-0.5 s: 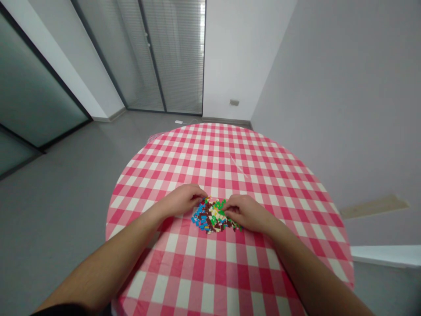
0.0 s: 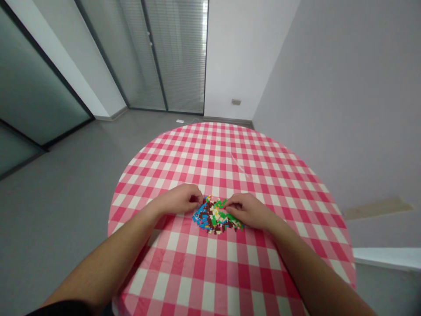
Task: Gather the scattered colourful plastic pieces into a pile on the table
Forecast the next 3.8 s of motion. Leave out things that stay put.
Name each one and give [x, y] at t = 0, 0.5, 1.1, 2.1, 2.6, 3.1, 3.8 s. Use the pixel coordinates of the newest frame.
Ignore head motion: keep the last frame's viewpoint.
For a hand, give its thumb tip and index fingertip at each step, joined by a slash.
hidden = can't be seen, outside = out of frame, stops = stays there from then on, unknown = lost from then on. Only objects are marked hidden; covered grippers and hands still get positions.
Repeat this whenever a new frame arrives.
small blue plastic piece: hidden hidden [203, 200] [202, 166] stops
left hand: [197, 204]/[201, 208] [203, 203]/[203, 206] [202, 203]/[203, 207] [203, 167]/[202, 170] [203, 167]/[202, 171] unknown
right hand: [227, 209]/[223, 211] [227, 207]/[223, 208] [227, 208]/[223, 208] [229, 203]/[223, 202] stops

